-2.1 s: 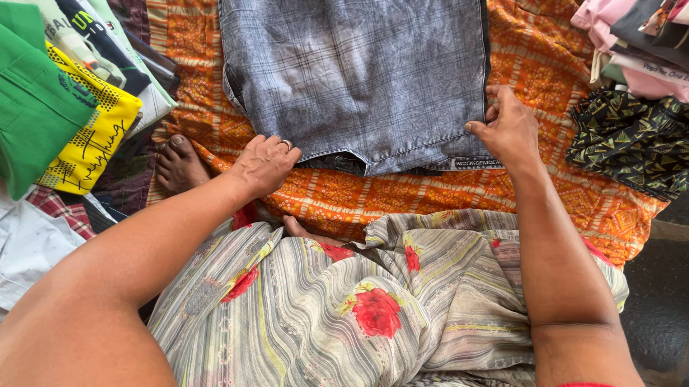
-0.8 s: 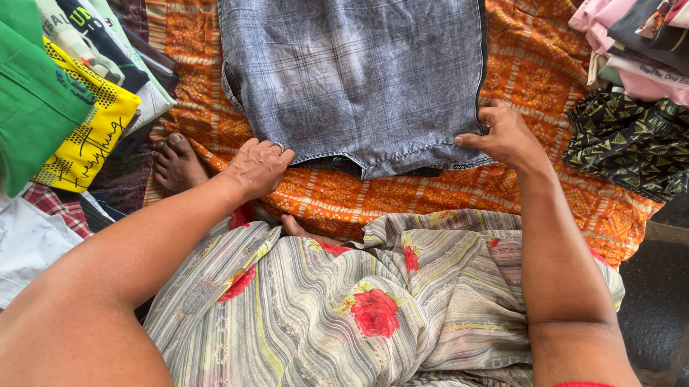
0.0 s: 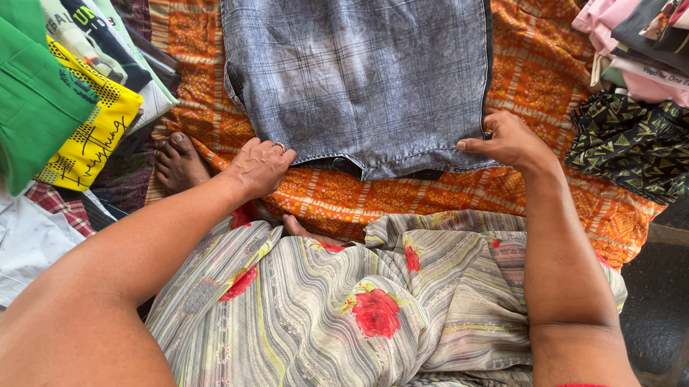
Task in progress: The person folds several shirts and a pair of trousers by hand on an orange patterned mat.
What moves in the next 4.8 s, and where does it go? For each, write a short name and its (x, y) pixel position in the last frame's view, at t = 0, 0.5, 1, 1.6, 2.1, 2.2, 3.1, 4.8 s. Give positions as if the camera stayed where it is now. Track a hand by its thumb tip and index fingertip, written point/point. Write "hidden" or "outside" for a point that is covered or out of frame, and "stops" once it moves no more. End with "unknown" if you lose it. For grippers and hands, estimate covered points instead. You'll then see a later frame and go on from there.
blue plaid denim vest: (361, 81) (360, 71) (360, 68) (359, 72) (360, 73) (360, 73) (359, 74) (373, 45)
left hand: (281, 168)/(284, 162) (283, 166)/(286, 158) (286, 172)/(288, 155) (279, 162)/(283, 157) (278, 164)/(285, 159) (280, 163)/(285, 159) (280, 150)/(281, 143) (346, 16)/outside
right hand: (460, 148)/(467, 141) (478, 101)/(477, 94) (484, 102)/(486, 89) (476, 126)/(497, 103) (470, 124)/(498, 94) (468, 130)/(495, 95) (450, 158)/(436, 125) (472, 100)/(503, 72)

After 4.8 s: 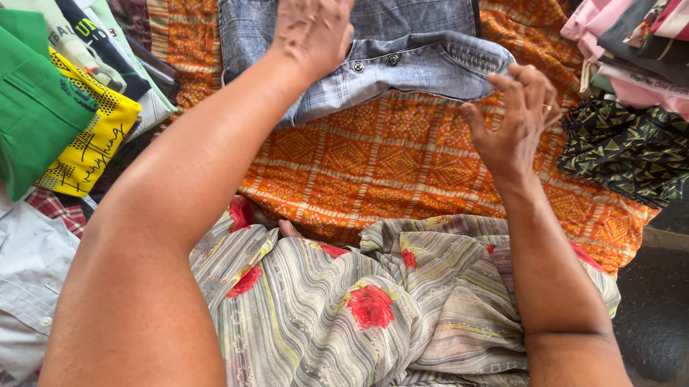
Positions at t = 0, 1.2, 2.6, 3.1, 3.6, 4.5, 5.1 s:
blue plaid denim vest: (366, 56) (352, 55) (353, 51) (366, 56) (361, 60) stops
left hand: (339, 28)/(337, 11) (273, 108)/(265, 80) outside (336, 1)/(331, 7) (302, 102)/(300, 59) (357, 69)/(355, 18) (392, 48)/(385, 12)
right hand: (463, 108)/(492, 81) (453, 123)/(463, 103) (449, 127)/(458, 106) (452, 125)/(460, 106) (454, 123)/(462, 109) (436, 141)/(448, 107) (448, 114)/(467, 78)

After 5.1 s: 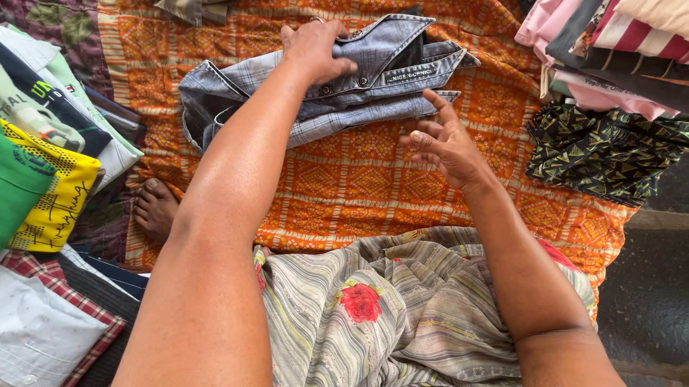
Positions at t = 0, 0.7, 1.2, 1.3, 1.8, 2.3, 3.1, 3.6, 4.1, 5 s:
blue plaid denim vest: (328, 86) (360, 126) (367, 129) stops
pale lilac patterned shirt: hidden hidden hidden hidden hidden outside outside outside (6, 384) (222, 205)
left hand: (355, 68)/(344, 33) (389, 95)/(392, 96) (335, 62)/(333, 40) (316, 88)/(314, 63) (223, 154)/(222, 105) (92, 375)/(83, 365) outside outside unknown
right hand: (413, 134)/(432, 94) (460, 151)/(446, 145) (448, 148)/(449, 137) (436, 149)/(439, 131) (419, 153)/(420, 128) (400, 162)/(410, 150) (411, 186)/(419, 153) (421, 193)/(424, 162) (410, 196)/(415, 169) (403, 198)/(413, 196)

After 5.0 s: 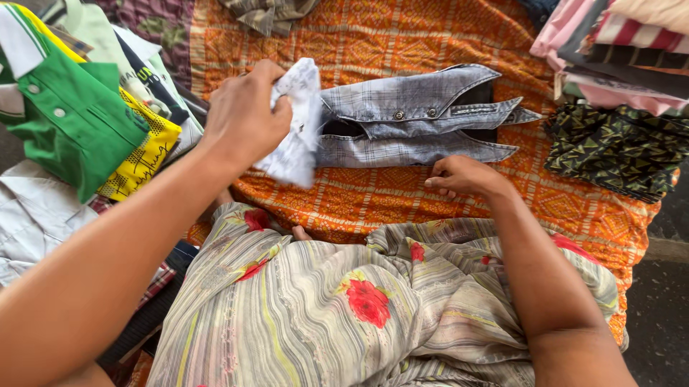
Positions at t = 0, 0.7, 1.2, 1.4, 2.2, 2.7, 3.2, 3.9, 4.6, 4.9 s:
blue plaid denim vest: (401, 118) (401, 118) (401, 118) (401, 118) (401, 118) (410, 125) (410, 123) (418, 131) (410, 135) (397, 136)
pale lilac patterned shirt: (291, 124) (205, 104) (286, 116) (304, 112) (328, 116) (327, 119) (323, 119) (331, 128) (268, 122) (268, 122)
left hand: (286, 99)/(277, 77) (161, 94)/(177, 72) (321, 135)/(313, 135) (347, 132)/(339, 134) (351, 145)/(362, 136) (350, 173)/(370, 148) (374, 155)/(391, 140) (404, 181)/(403, 146) (420, 166)/(405, 125) (382, 146)/(388, 121)
right hand: (426, 183)/(436, 186) (426, 187)/(436, 184) (428, 191)/(437, 186) (428, 192)/(435, 185) (471, 145)/(477, 141) (482, 129)/(506, 127) (482, 121)/(496, 116) (485, 130)/(498, 116) (412, 204)/(434, 125) (423, 195)/(436, 121)

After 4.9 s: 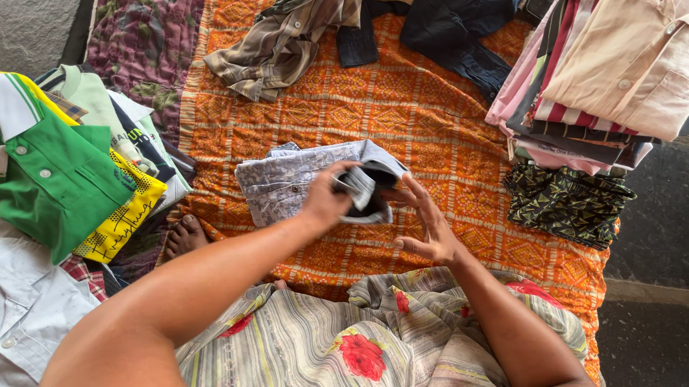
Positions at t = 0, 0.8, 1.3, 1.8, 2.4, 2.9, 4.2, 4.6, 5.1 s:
blue plaid denim vest: (368, 187) (316, 186) (315, 182) (309, 181) (305, 181) (306, 180) (305, 179) (306, 180) (306, 186)
left hand: (354, 194)/(359, 171) (230, 163)/(232, 148) (337, 206)/(345, 174) (313, 227)/(310, 169) (335, 219)/(338, 188) (340, 214)/(338, 196) (348, 184)/(356, 182) (349, 194)/(361, 183) (310, 208)/(332, 175)
right hand: (397, 243)/(403, 174) (392, 235)/(387, 185) (392, 234)/(386, 191) (386, 232)/(382, 190) (381, 223)/(383, 193) (381, 227)/(381, 196) (377, 229)/(377, 201) stops

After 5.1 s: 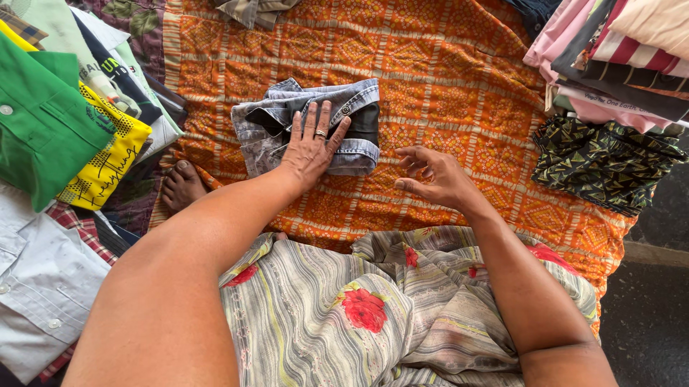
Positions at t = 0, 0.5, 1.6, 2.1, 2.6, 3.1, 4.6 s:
blue plaid denim vest: (318, 127) (322, 120) (362, 184) (356, 182) (357, 186) (359, 189) (259, 107)
left hand: (320, 152)/(347, 115) (316, 137)/(336, 109) (354, 184)/(354, 142) (349, 167)/(336, 124) (359, 198)/(345, 148) (357, 198)/(355, 158) (224, 161)/(206, 113)
right hand: (398, 185)/(399, 151) (402, 176)/(404, 148) (414, 209)/(409, 134) (409, 201)/(411, 131) (404, 202)/(412, 134) (409, 186)/(415, 120) (452, 123)/(440, 98)

